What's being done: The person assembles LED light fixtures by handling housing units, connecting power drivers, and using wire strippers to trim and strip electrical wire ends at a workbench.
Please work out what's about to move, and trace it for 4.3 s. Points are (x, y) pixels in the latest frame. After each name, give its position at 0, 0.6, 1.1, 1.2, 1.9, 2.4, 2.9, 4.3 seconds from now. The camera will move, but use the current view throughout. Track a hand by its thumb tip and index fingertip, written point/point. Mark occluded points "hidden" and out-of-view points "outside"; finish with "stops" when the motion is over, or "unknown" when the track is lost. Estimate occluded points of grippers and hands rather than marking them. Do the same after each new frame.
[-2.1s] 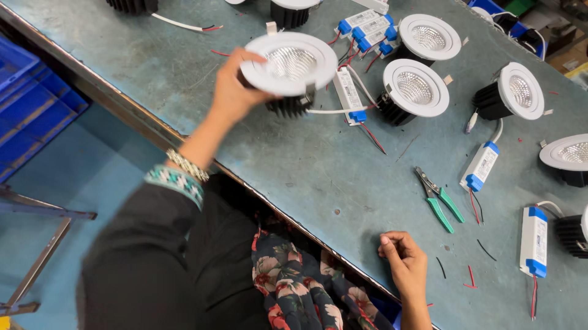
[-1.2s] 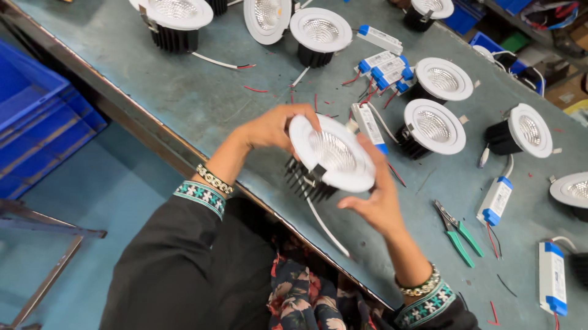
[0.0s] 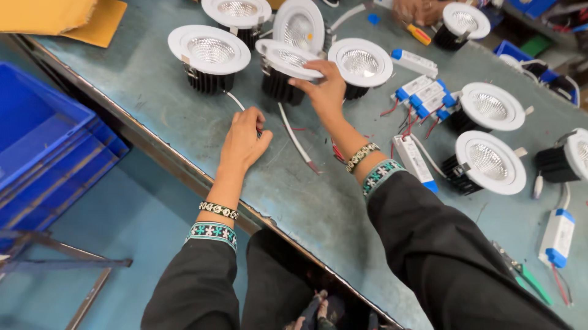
left hand: (269, 134)/(261, 125) (267, 131)/(263, 127) (275, 137)/(270, 121) (277, 144)/(273, 127) (355, 214)/(351, 203) (356, 220)/(355, 214) (434, 213)/(432, 198) (394, 176)/(393, 159)
right hand: (293, 82)/(307, 69) (319, 119)/(327, 87) outside unknown

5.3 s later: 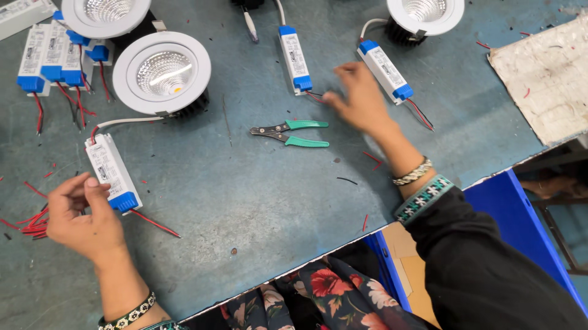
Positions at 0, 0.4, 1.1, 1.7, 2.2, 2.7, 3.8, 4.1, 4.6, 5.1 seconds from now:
white LED downlight with black heat sink: outside outside outside outside outside (314, 155) (261, 223) (261, 223) (261, 223) (226, 215)
white LED downlight wired to a driver: (164, 75) (164, 75) (164, 75) (164, 75) (164, 75) (164, 75) (117, 94) (119, 63) (111, 114) (111, 114)
left hand: (91, 187)/(88, 184) (88, 186)/(85, 183) (96, 176)/(90, 172) (214, 234)/(207, 231) (213, 240)/(208, 238) (223, 253)/(210, 237) (192, 118)/(90, 84) (174, 85)/(102, 61) (170, 151)/(135, 111) (230, 293)/(225, 271)
right hand: (331, 90)/(337, 72) (312, 100)/(310, 97) (317, 98)/(314, 97) outside outside (343, 94)/(314, 76) (256, 128)/(249, 126) (249, 139)/(242, 136) (288, 129)/(278, 125) (259, 166)/(245, 139)

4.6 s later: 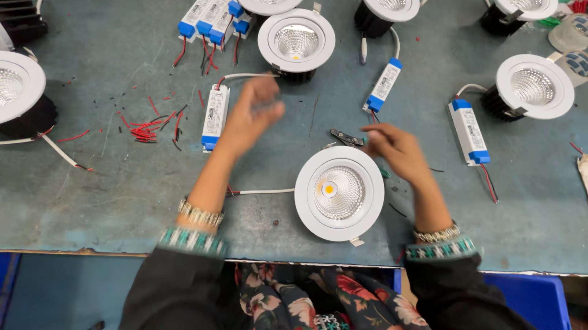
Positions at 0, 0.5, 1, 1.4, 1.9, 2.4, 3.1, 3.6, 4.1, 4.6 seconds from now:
white LED downlight with black heat sink: (339, 193) (310, 172) (298, 161) (293, 151) (257, 136) (258, 158) stops
green-handled wire stripper: (354, 141) (354, 141) (354, 141) (350, 153) (365, 154) (359, 145) (358, 146) (362, 151) (371, 163) (367, 161)
left hand: (282, 116)/(270, 82) (275, 247)/(279, 227) (347, 220)/(349, 212) (359, 173)/(361, 165) (329, 154)/(329, 146) (333, 161)/(334, 157) (333, 160)/(331, 158) (338, 165)/(333, 160) (335, 160)/(330, 161) (323, 154)/(324, 159)
right hand: (373, 135)/(364, 132) (340, 154)/(335, 131) (344, 120)/(336, 103) (357, 173)/(355, 149) (371, 157)/(357, 156) (351, 162)/(358, 160) (348, 166)/(362, 162) (356, 161)/(358, 159) (368, 162)/(364, 166) (381, 168)/(378, 166)

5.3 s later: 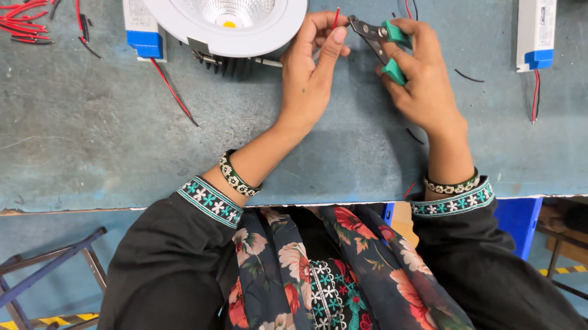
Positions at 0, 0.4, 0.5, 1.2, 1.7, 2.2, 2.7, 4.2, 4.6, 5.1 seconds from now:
green-handled wire stripper: (384, 42) (382, 43) (381, 43) (382, 51) (380, 57) (383, 57) (379, 52) (378, 57) stops
left hand: (342, 33)/(342, 22) (344, 33)/(345, 23) (344, 32)/(345, 23) (347, 30)/(347, 22) (338, 30)/(344, 29) (353, 34)/(350, 26) (351, 38)/(348, 31) (347, 38)/(345, 34) stops
right hand: (382, 73)/(380, 46) (376, 75)/(384, 51) (376, 74)/(383, 48) (367, 78)/(383, 61) (370, 81)/(381, 77) (372, 80)/(378, 78) (376, 76)/(381, 58) (366, 84)/(373, 62) (377, 81)/(374, 57) (365, 81)/(376, 63)

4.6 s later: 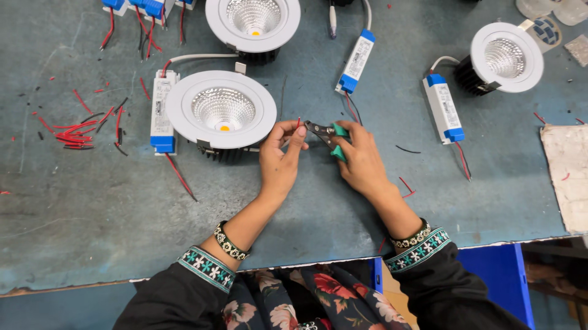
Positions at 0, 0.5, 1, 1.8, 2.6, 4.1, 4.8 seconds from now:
green-handled wire stripper: (329, 137) (331, 139) (330, 141) (332, 138) (329, 153) (323, 161) (370, 121)
left hand: (304, 129)/(304, 126) (303, 130)/(304, 126) (302, 129)/(302, 125) (304, 127)/(304, 125) (301, 128)/(306, 136) (300, 129)/(308, 137) (313, 137)/(319, 135)
right hand: (337, 154)/(331, 139) (328, 155)/(333, 143) (323, 159)/(336, 154) (336, 154)/(340, 153) (324, 172)/(326, 175) (339, 169)/(340, 195) (343, 142)/(337, 132)

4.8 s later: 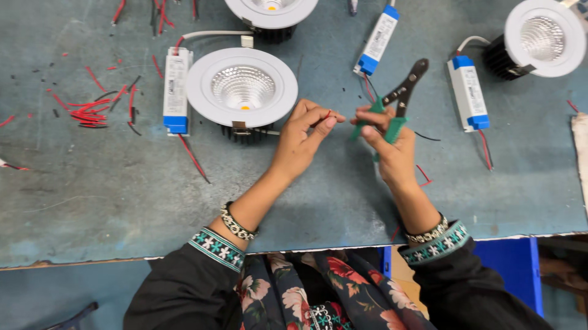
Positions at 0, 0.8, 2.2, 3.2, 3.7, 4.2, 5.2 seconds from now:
green-handled wire stripper: (395, 105) (374, 104) (358, 113) (356, 118) (357, 121) (352, 126) (359, 125)
left hand: (334, 121)/(340, 118) (338, 128)/(337, 123) (328, 118)/(327, 115) (326, 120)/(327, 116) (323, 118)/(323, 114) (323, 119)/(323, 120) (328, 114)/(330, 116)
right hand: (365, 127)/(358, 116) (346, 129)/(348, 124) (375, 131)/(354, 112) (366, 130)/(355, 116) (347, 138)/(363, 129) (348, 143)/(361, 138) (349, 143)/(361, 132)

